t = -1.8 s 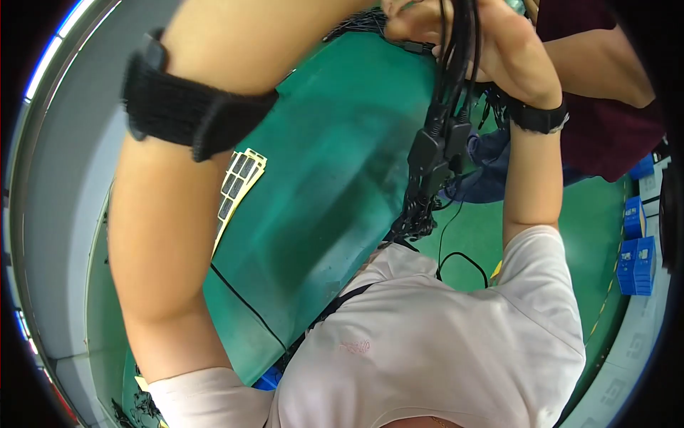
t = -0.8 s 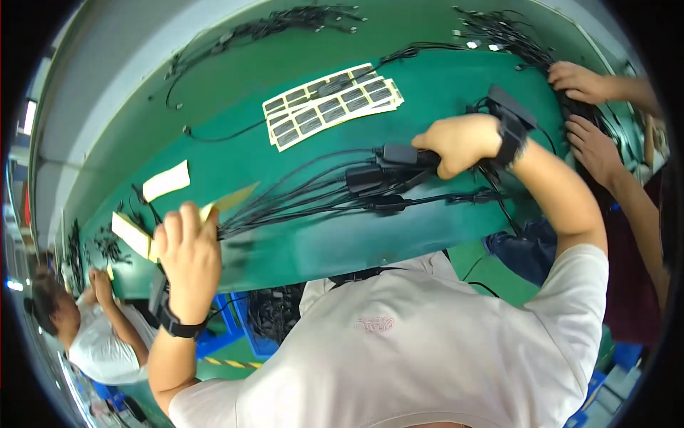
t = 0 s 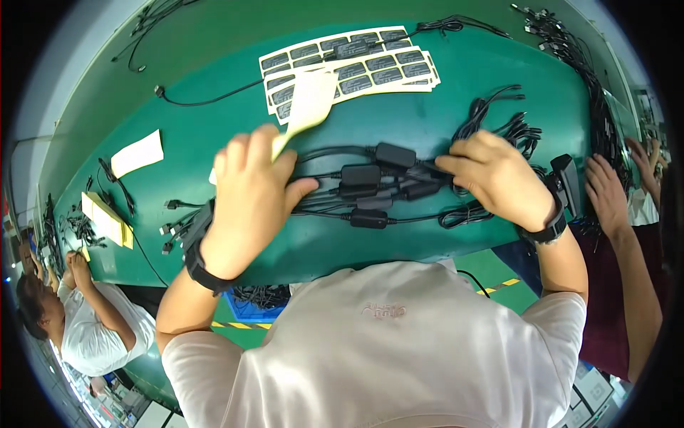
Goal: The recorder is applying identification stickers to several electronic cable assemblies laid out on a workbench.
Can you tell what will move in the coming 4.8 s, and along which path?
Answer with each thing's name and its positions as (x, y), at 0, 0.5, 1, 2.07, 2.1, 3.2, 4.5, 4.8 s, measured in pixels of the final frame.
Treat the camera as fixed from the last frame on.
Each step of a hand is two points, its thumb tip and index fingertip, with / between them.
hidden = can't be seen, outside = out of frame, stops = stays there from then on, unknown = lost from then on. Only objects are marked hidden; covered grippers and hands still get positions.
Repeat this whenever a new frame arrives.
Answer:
yellow sticker backing sheet: (299, 116) (284, 120) (293, 121) (283, 104) (282, 105) (260, 114) (286, 141) (165, 163)
black cable with inline box: (395, 156) (412, 143) (389, 143) (359, 122) (360, 122) (366, 117) stops
black cable with inline box: (360, 175) (360, 175) (360, 175) (360, 175) (360, 175) (412, 135) (363, 137) (363, 137)
black cable with inline box: hidden (362, 204) (362, 204) (362, 204) (362, 204) (362, 204) (396, 192) (412, 175)
left hand: (299, 188)/(288, 159) (293, 180)/(282, 153) (292, 185)/(285, 175) (272, 153)/(271, 143) (270, 153)/(268, 142) (262, 175)/(250, 170) (278, 205)/(273, 197) (195, 214)/(175, 213)
right hand: (465, 184)/(451, 164) (487, 125)/(484, 112) (442, 110)/(441, 101) (449, 123)/(430, 102) (450, 125)/(432, 101) (525, 145)/(528, 130) (467, 197)/(478, 188) (477, 167)/(489, 164)

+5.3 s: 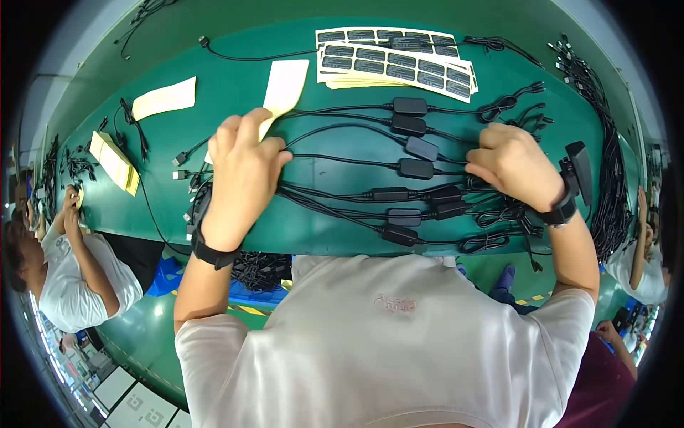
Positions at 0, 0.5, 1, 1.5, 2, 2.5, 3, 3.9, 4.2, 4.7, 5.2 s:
yellow sticker backing sheet: (278, 103) (255, 90) (356, 113) (320, 104) (359, 133) (359, 125) (360, 123) (354, 98) (355, 113) (311, 97) (355, 125)
black cable with inline box: (421, 149) (393, 143) (389, 139) stops
black cable with inline box: (416, 168) (416, 168) (417, 177) (392, 164) (398, 170) (398, 170) (398, 170) (396, 154) (390, 170) (386, 161) (386, 163)
left hand: (285, 160)/(276, 147) (245, 139)/(239, 134) (338, 178)/(339, 167) (316, 168)/(310, 162) (340, 208)/(338, 193) (344, 192)/(339, 184) (358, 191)/(346, 184) (340, 156)/(333, 151) (336, 170)/(327, 167) (314, 159)/(310, 148) (342, 194)/(336, 183)
right hand: (476, 168)/(487, 164) (451, 165)/(453, 152) (452, 188)/(457, 179) (435, 177)/(432, 169) (471, 193)/(472, 183) (422, 195)/(429, 190) (425, 191)/(444, 186) (418, 163)/(426, 156) (417, 173)/(423, 168) (424, 174)/(426, 159) (411, 188)/(421, 184)

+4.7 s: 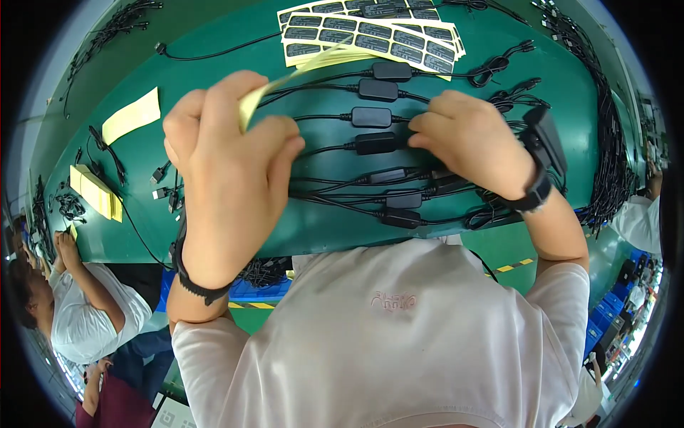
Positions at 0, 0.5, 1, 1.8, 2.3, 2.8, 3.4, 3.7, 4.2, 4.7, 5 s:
yellow sticker backing sheet: (280, 86) (335, 107) (219, 123) (254, 118) (346, 83) (345, 77) (430, 34) (406, 156) (451, 154) (469, 158) (441, 219)
black cable with inline box: (387, 175) (383, 170) (371, 166) (373, 154) (378, 166) (378, 166) (378, 166) hidden hidden hidden hidden
black printed sticker: hidden hidden hidden hidden hidden hidden hidden hidden (402, 174) (425, 195) (424, 161)
black printed sticker: hidden hidden hidden hidden hidden hidden hidden hidden (412, 195) (412, 222) (405, 239)
left hand: (294, 153)/(288, 143) (331, 184)/(323, 174) (249, 178)/(240, 171) (263, 179)/(253, 168) (341, 146)/(335, 139) (338, 140)/(337, 134) (353, 105)/(379, 68) (391, 176)/(407, 119) (409, 196)/(418, 158) (423, 194)/(426, 198) (419, 207)/(403, 211)
right hand: (418, 150)/(419, 134) (405, 167)/(416, 161) (410, 167)/(397, 164) (405, 163)/(391, 156) (410, 156)/(400, 140) (408, 149)/(416, 145) unknown

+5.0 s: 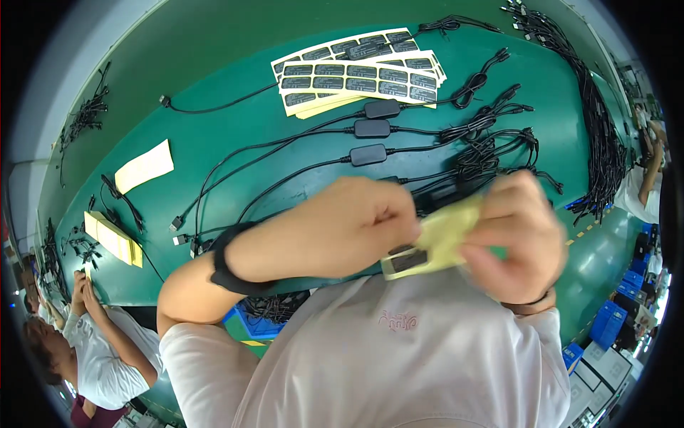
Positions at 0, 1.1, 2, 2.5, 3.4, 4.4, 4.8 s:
yellow sticker backing sheet: (438, 238) (399, 194) (389, 189) (389, 188) (389, 188) (380, 142) (383, 143)
black printed sticker: (417, 186) (393, 98) (382, 110) stops
black printed sticker: (408, 260) (344, 196) hidden hidden hidden (355, 179) (367, 162)
left hand: (416, 230)/(404, 236) (343, 179)/(335, 170) (338, 182)/(341, 175) (337, 182)/(341, 174) (336, 181)/(340, 174) (351, 147)/(340, 164) (359, 173)/(359, 143)
right hand: (465, 234)/(470, 226) (410, 93)/(415, 108) (402, 107)/(401, 119) (401, 109)/(401, 120) (397, 115)/(416, 127) (374, 195)/(383, 150) (366, 205)/(373, 167)

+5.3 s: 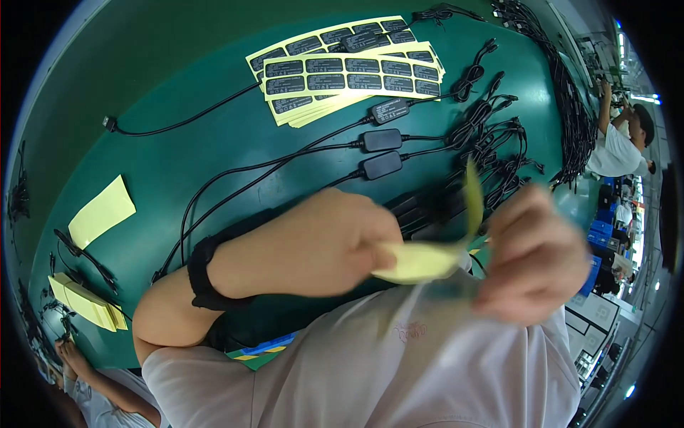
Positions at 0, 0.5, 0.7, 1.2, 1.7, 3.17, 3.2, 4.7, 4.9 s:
yellow sticker backing sheet: (436, 257) (391, 237) (397, 240) stops
black printed sticker: (394, 154) (395, 136) stops
left hand: (392, 263)/(391, 245) (317, 213)/(327, 197) (320, 221)/(329, 200) (323, 220)/(330, 198) (325, 219)/(329, 197) (324, 217)/(331, 196) (324, 218)/(331, 197) (320, 214)/(327, 200) (319, 214)/(326, 200)
right hand: (467, 277)/(473, 259) (406, 123)/(409, 137) (407, 122)/(409, 137) (401, 123)/(404, 138) (402, 123)/(405, 138) (405, 120)/(406, 134) (405, 120)/(406, 134) (408, 114)/(413, 121) (385, 134)/(411, 128)

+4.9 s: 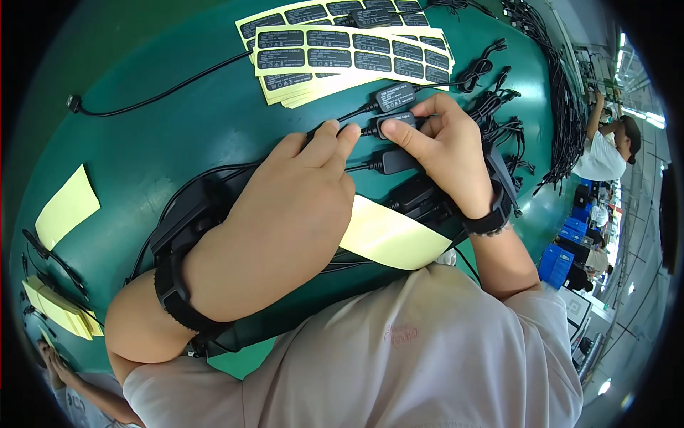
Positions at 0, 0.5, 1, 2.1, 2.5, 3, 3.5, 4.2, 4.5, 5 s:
yellow sticker backing sheet: (392, 236) (413, 234) (573, 141) hidden hidden hidden hidden (45, 274) (45, 254) (44, 275)
left hand: (308, 208)/(317, 192) (336, 199)/(338, 183) outside/(587, 416) outside unknown
right hand: (386, 122)/(412, 117) (475, 141)/(469, 97) (554, 135)/(546, 115) outside (402, 62)/(388, 27) (460, 53)/(456, 21) (492, 74)/(495, 56) (488, 43)/(487, 30) (132, 72)/(144, 48) (100, 142)/(101, 139)

